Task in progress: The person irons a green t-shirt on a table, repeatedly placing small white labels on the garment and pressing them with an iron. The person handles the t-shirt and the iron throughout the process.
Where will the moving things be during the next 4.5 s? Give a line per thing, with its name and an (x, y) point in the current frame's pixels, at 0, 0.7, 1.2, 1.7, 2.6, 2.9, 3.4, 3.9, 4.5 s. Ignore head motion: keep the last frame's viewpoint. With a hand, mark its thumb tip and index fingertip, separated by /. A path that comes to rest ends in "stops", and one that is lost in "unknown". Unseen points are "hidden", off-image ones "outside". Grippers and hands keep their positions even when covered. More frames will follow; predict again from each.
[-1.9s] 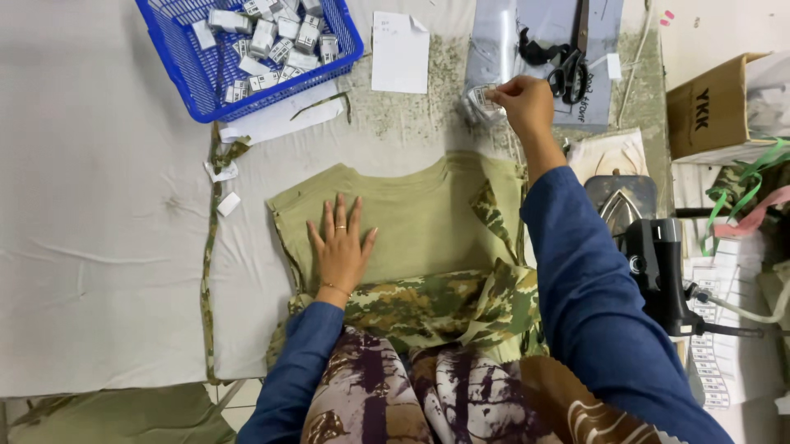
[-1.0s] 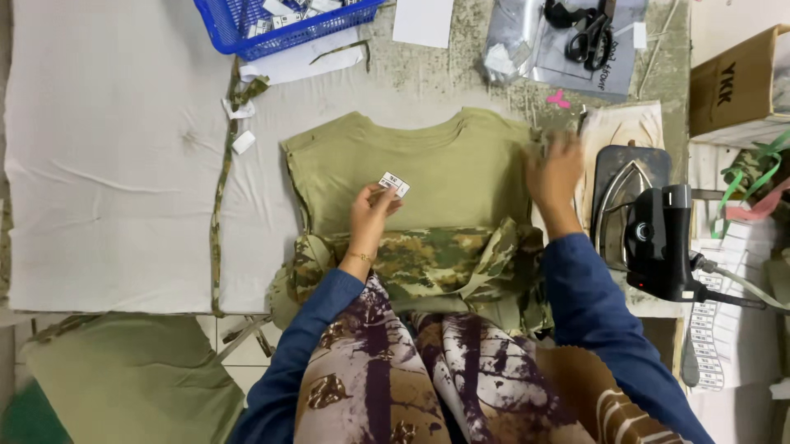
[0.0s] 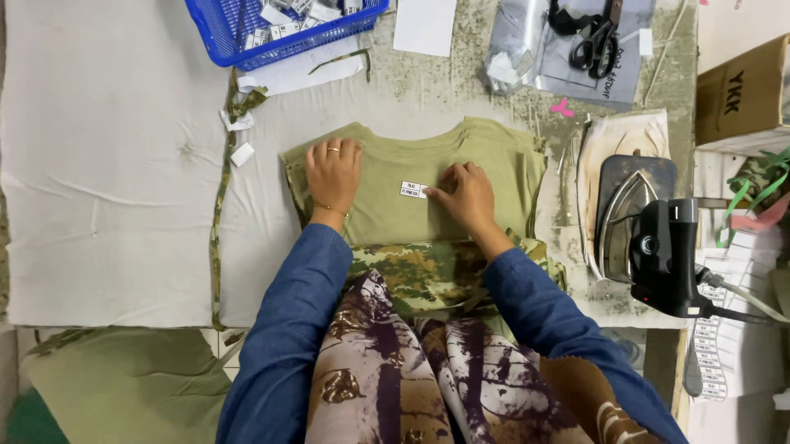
black steam iron: (657, 247) (657, 247) (657, 247) (619, 224) (633, 218) (647, 229) (655, 237) stops
green and camouflage t-shirt panel: (420, 274) (420, 274) (420, 274) (420, 274) (420, 274) (420, 274) (420, 275) (416, 205) (420, 192)
left hand: (359, 155)/(354, 150) (400, 197)/(362, 159) (396, 191)/(370, 160) (339, 182)/(316, 158) (391, 257)/(382, 236) (411, 276)/(410, 259) (408, 280)/(410, 263) (335, 175)/(330, 167) (341, 147)/(334, 134)
right hand: (430, 193)/(446, 182) (430, 193)/(447, 182) (454, 186)/(472, 174) (614, 177)/(628, 184) (624, 172)/(648, 177) (621, 186)/(678, 165) (429, 273)/(442, 267) (504, 175)/(503, 170) (499, 131)/(510, 125)

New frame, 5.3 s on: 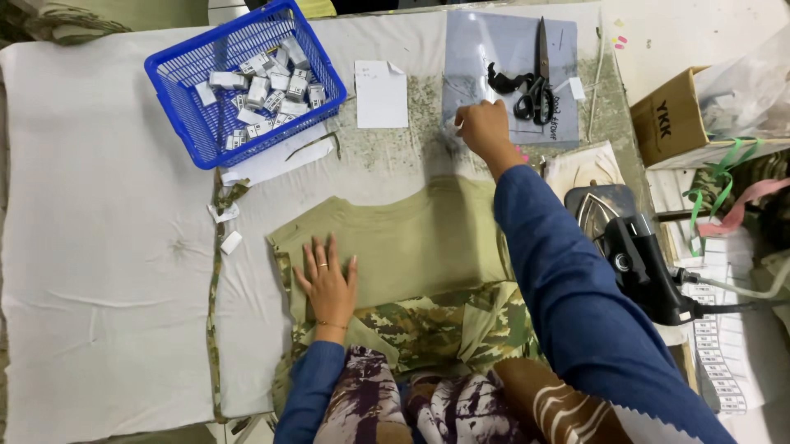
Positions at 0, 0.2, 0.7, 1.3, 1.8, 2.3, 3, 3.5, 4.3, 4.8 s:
black steam iron: (627, 259) (627, 259) (627, 259) (627, 259) (627, 259) (591, 251) (545, 239) (622, 264) stops
small white label: hidden (465, 128) (399, 264) (390, 256) (389, 252) (389, 252) (389, 252) (389, 252) hidden hidden
green and camouflage t-shirt panel: (420, 327) (420, 327) (420, 327) (420, 327) (420, 327) (420, 327) (420, 327) (397, 303) (400, 256) (395, 250)
left hand: (355, 259)/(333, 236) (356, 257)/(339, 237) (392, 267)/(383, 242) (377, 259)/(329, 233) (368, 254)/(337, 231) (292, 307)/(275, 292) (391, 349)/(380, 341) (386, 298)/(376, 294) (330, 228)/(324, 225) (362, 249)/(348, 221)
right hand: (459, 135)/(464, 129) (461, 137)/(465, 132) (398, 269)/(399, 255) (401, 255)/(420, 240) (436, 245)/(452, 228) (568, 215)/(592, 212) (515, 209)/(534, 201) (415, 314)/(417, 270) (470, 201)/(473, 199) (465, 173)/(467, 160)

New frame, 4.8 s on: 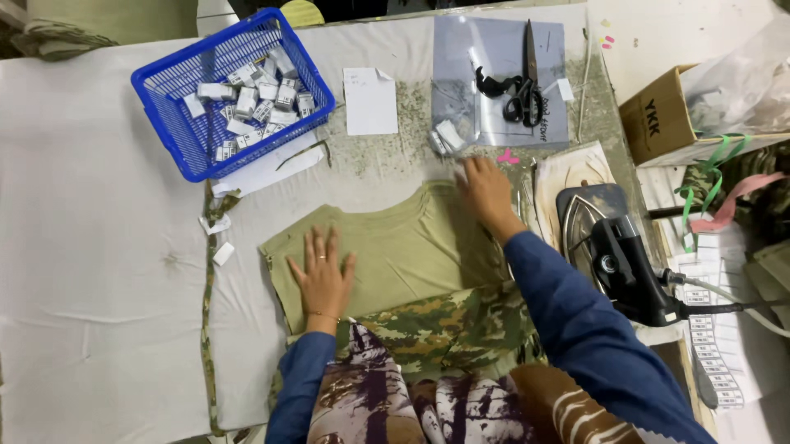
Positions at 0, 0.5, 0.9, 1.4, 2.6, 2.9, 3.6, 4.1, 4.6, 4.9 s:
black steam iron: (617, 261) (617, 261) (617, 261) (617, 261) (617, 261) (617, 261) (617, 261) (611, 257) (462, 260) (390, 266)
small white label: hidden (450, 128) (467, 117) (462, 126) (390, 257) (392, 254) (388, 258) stops
left hand: (356, 257)/(341, 229) (346, 247)/(323, 222) (346, 248)/(323, 222) (348, 250)/(328, 225) (381, 265)/(365, 250) (373, 264)/(327, 238) (378, 266)/(327, 236) (325, 258)/(294, 239) (311, 264)/(291, 245) (287, 272)/(274, 249)
right hand: (457, 176)/(458, 163) (454, 126)/(463, 121) (468, 120)/(472, 118) (465, 133)/(467, 121) (392, 257)/(391, 251) (399, 257)/(413, 229) (399, 259)/(423, 233) (576, 212)/(617, 202) (426, 263)/(432, 229) (355, 275)/(352, 246)

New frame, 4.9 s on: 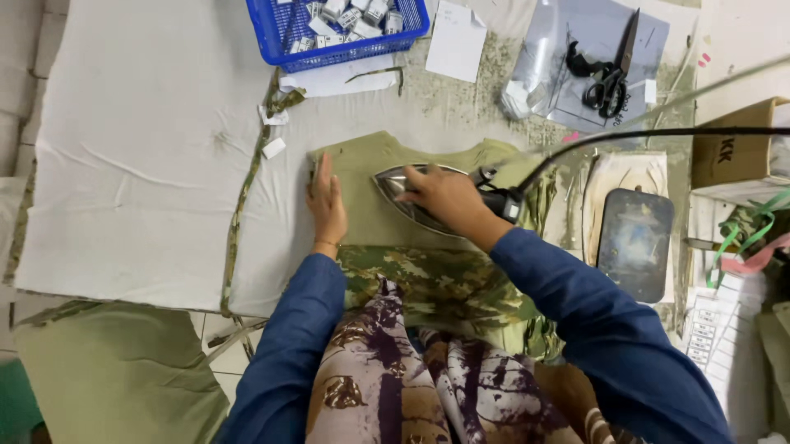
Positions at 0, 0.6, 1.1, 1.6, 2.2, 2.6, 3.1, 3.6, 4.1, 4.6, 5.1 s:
black steam iron: (442, 201) (644, 262) (656, 270) (656, 270) (656, 270) (656, 270) (656, 270) (656, 270) (656, 270) (656, 270) (654, 263)
small white label: hidden hidden hidden hidden hidden hidden hidden (466, 174) (438, 202) stops
green and camouflage t-shirt panel: (426, 281) (426, 281) (433, 276) (431, 223) (437, 197) stops
left hand: (337, 179)/(328, 155) (421, 285)/(419, 266) (424, 287)/(423, 273) (343, 223)/(350, 208) (408, 188)/(409, 163) (408, 189)/(397, 155) (390, 174)/(375, 144) (402, 175)/(383, 150) (422, 201)/(380, 159) (425, 204)/(384, 157) (362, 177)/(334, 154)
right hand: (405, 200)/(410, 171) (646, 223)/(688, 223) (446, 273)/(453, 259) (521, 214)/(521, 206) (497, 177)/(501, 162) (481, 173)/(486, 165) (526, 93)/(527, 92) (481, 180)/(477, 164) (447, 205)/(465, 193) (446, 203)/(464, 195) (660, 207)/(696, 224)

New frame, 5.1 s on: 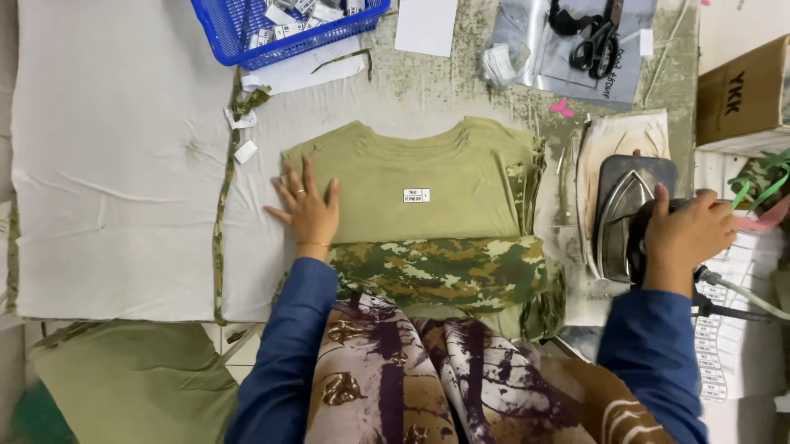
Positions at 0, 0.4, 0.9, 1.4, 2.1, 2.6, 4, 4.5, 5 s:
black steam iron: (648, 241) (531, 206) (484, 199) (642, 231) (650, 240) stops
small white label: hidden hidden hidden hidden hidden hidden (494, 69) (432, 170) (419, 198)
green and camouflage t-shirt panel: (426, 271) (426, 271) (426, 271) (426, 271) (421, 266) (416, 192) (409, 190) stops
left hand: (335, 181)/(306, 159) (326, 182)/(298, 162) (344, 207)/(313, 179) (391, 241)/(383, 221) (417, 280)/(408, 260) (350, 166)/(338, 160) (376, 181)/(363, 151) (390, 186)/(381, 167) (393, 198)/(356, 166)
right hand: (651, 180)/(692, 195) (512, 193)/(531, 180) (460, 179)/(475, 160) (604, 194)/(665, 180) (450, 266)/(452, 254) (494, 163)/(499, 157) (502, 67)/(514, 61) (429, 173)/(432, 159) (434, 204)/(455, 188)

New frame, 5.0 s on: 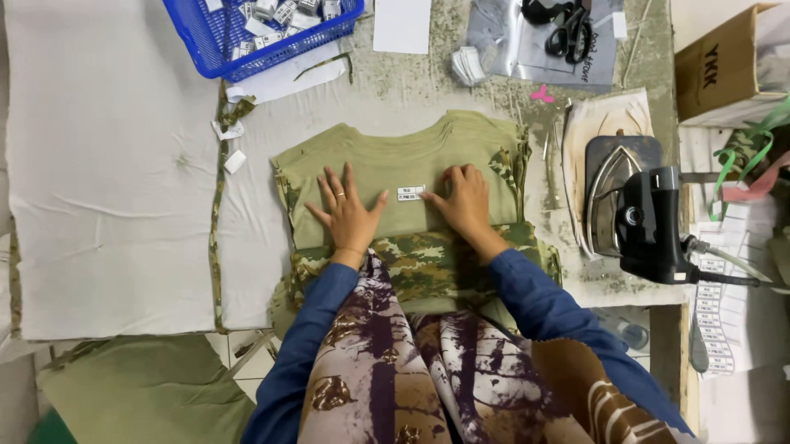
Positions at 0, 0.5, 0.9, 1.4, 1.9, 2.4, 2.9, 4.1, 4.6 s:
black steam iron: (642, 217) (642, 217) (642, 217) (611, 203) (399, 186) (626, 198) (637, 200) stops
green and camouflage t-shirt panel: (417, 263) (417, 263) (417, 263) (417, 263) (417, 263) (417, 263) (420, 266) (401, 186) (401, 186)
left hand: (384, 195)/(346, 167) (392, 198)/(345, 162) (393, 194)/(352, 161) (317, 184)/(294, 162) (302, 185)/(265, 173) (312, 186)/(270, 171) (424, 279)/(415, 260) (369, 187)/(359, 157) (373, 192)/(350, 159)
right hand: (426, 198)/(446, 182) (418, 194)/(439, 179) (431, 190)/(452, 176) (607, 153)/(629, 158) (360, 204)/(361, 181) (622, 142)/(650, 145) (426, 266)/(428, 264) (479, 70)/(485, 62) (487, 59)/(490, 63)

